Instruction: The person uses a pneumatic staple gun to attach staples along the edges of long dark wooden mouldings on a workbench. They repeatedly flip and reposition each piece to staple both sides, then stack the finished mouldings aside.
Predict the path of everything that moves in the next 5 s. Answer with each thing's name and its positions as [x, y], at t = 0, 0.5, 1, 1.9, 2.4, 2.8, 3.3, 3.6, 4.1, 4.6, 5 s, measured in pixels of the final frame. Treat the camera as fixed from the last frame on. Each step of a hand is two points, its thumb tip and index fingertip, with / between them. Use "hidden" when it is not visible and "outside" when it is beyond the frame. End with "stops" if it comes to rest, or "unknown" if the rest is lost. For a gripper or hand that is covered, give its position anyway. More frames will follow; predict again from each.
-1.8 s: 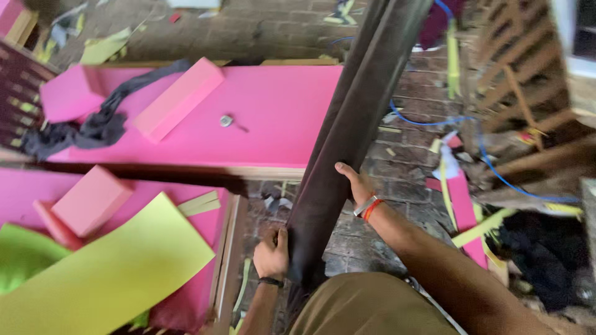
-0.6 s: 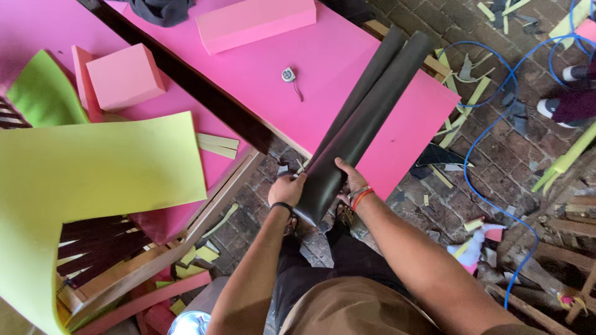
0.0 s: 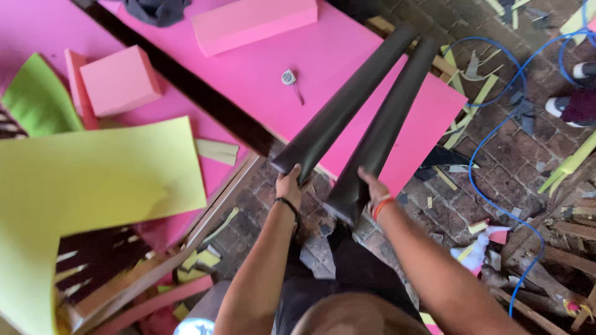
long dark padded moulding: [343, 100] [355, 108] [361, 95] [361, 95] [361, 95] [361, 95] hidden hidden hidden hidden hidden
left hand: [299, 165]/[296, 165] [303, 198]/[304, 201] [298, 205]/[300, 201] [327, 189]/[333, 191] [395, 238]/[399, 240] [483, 319]/[483, 321] outside outside outside outside outside
right hand: [360, 168]/[352, 174] [335, 195]/[341, 194] [338, 196]/[336, 198] [423, 264]/[413, 256] outside outside outside outside outside outside outside

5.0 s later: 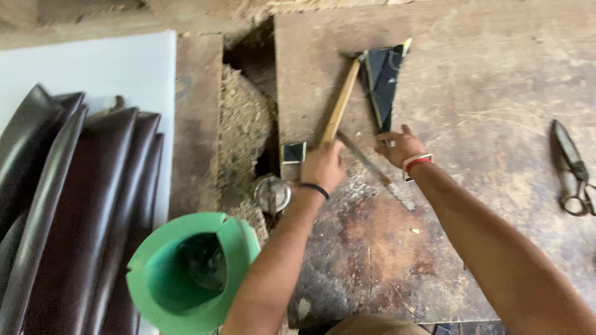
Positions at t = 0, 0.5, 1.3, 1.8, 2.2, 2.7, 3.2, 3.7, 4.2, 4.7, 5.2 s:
wooden-handled hammer: [342, 102] [331, 131] [331, 131] [331, 131] [331, 131] [331, 131] [331, 131] [331, 131] [340, 115] [349, 140] [363, 166]
flat metal blade: [374, 169] [374, 169] [374, 169] [374, 169] [374, 169] [374, 169] [374, 169] [374, 169] [369, 167] [374, 176] [383, 212]
triangular black fabric scrap: [384, 79] [404, 104] [462, 271] outside hidden hidden hidden hidden hidden hidden hidden
small square black fabric scrap: [293, 152] hidden hidden outside outside outside hidden hidden hidden hidden hidden
small grey-brown offcut: hidden hidden [283, 145] [283, 145] [283, 145] [283, 145] [283, 145] [283, 145] [283, 145] [283, 145] [347, 205]
left hand: [338, 159]/[337, 153] [299, 148]/[300, 143] [439, 254]/[434, 242] [518, 324]/[514, 323] outside outside outside [391, 247]/[391, 249] [325, 179]/[324, 167] [341, 206]/[341, 200] [294, 128]/[289, 127]
right hand: [374, 147]/[379, 134] [389, 161]/[400, 153] [422, 325]/[424, 314] outside outside outside outside [445, 275]/[444, 264] [391, 205]/[400, 190] [390, 212]/[390, 210] [386, 256]/[385, 246]

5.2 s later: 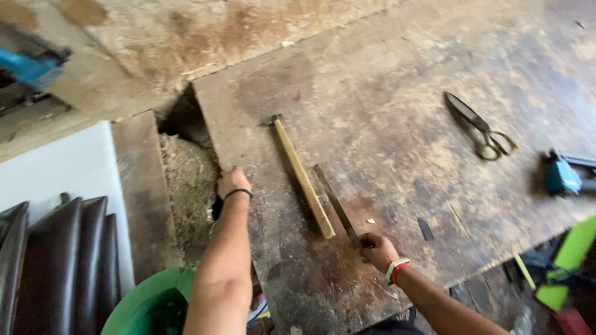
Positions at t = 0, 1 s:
flat metal blade: [339, 210] [399, 212]
small grey-brown offcut: [300, 214] [498, 303]
left hand: [238, 166]/[234, 166] [484, 268]/[477, 265]
right hand: [359, 250]/[356, 241] [462, 296]/[470, 277]

